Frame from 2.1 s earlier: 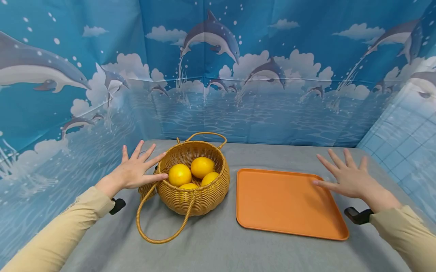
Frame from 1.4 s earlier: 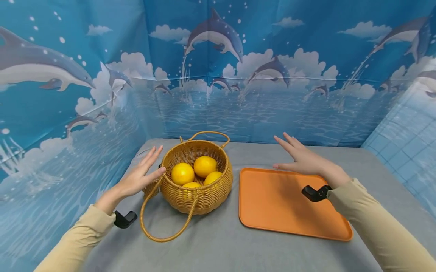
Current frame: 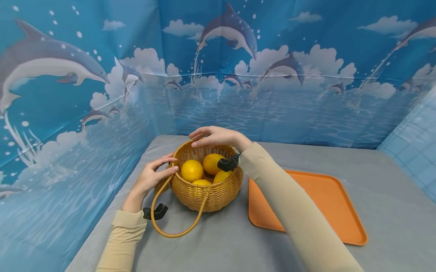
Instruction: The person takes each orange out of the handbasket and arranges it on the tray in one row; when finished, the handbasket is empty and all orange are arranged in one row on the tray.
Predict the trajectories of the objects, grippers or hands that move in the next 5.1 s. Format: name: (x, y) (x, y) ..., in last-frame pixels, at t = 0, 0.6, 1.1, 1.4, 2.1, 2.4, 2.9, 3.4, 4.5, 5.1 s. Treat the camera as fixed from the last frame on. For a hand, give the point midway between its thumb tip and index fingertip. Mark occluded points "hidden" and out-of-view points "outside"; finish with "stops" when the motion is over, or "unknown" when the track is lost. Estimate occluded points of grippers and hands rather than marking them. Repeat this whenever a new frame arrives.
right hand: (198, 141) (192, 161) (191, 165) (192, 164) (193, 167) (194, 168) (193, 169) (193, 171) (194, 174) (194, 174)

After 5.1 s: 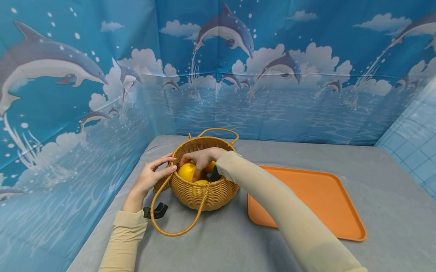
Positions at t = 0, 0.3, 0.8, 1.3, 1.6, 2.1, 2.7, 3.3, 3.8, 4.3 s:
yellow orange: (188, 172) (188, 172) (188, 169) (195, 156) (212, 143) (243, 134) (262, 158) (266, 173) (263, 175) (262, 170)
right hand: (193, 173) (194, 172) (193, 168) (203, 152) (220, 140) (255, 133) (274, 156) (275, 169) (273, 168) (273, 163)

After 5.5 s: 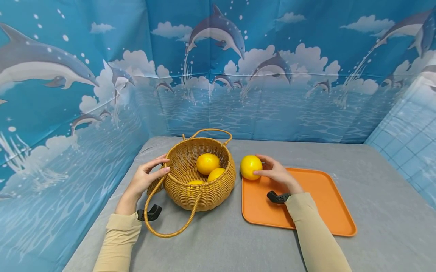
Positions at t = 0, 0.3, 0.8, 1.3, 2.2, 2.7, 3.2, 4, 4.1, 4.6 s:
yellow orange: (208, 164) (208, 164) (208, 164) (208, 164) (208, 164) (208, 164) (206, 164) (197, 172) stops
right hand: (262, 163) (263, 162) (265, 152) (249, 139) (197, 149) (203, 160) (207, 164) (200, 170) stops

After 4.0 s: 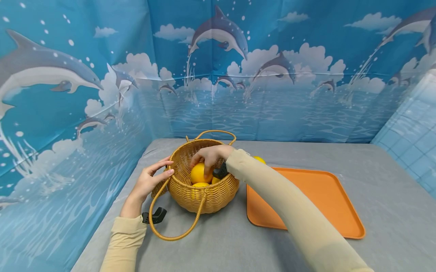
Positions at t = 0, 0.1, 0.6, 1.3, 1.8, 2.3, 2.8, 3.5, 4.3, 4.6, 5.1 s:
yellow orange: (201, 174) (201, 174) (199, 174) (201, 174) (199, 172) (191, 161) (200, 138) (245, 133) (281, 149) (281, 153) (279, 160)
right hand: (204, 172) (204, 172) (203, 171) (204, 171) (203, 168) (197, 155) (210, 133) (258, 129) (290, 147) (290, 152) (285, 157)

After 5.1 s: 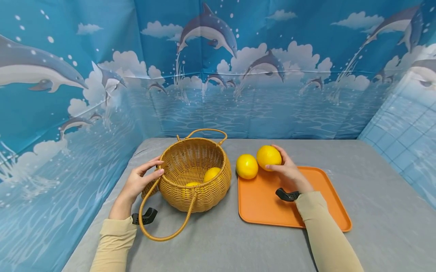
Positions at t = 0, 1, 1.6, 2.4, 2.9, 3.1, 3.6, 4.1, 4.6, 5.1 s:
yellow orange: (269, 158) (270, 163) (270, 165) (271, 167) (274, 167) (274, 167) (277, 167) (276, 167) (270, 166) (272, 167)

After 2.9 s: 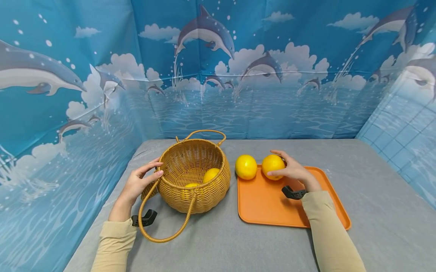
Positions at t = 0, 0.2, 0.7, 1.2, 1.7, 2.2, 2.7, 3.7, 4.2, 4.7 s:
right hand: (277, 161) (277, 161) (277, 161) (275, 161) (271, 160) (273, 162) (273, 163) (271, 162) (270, 156) (231, 135)

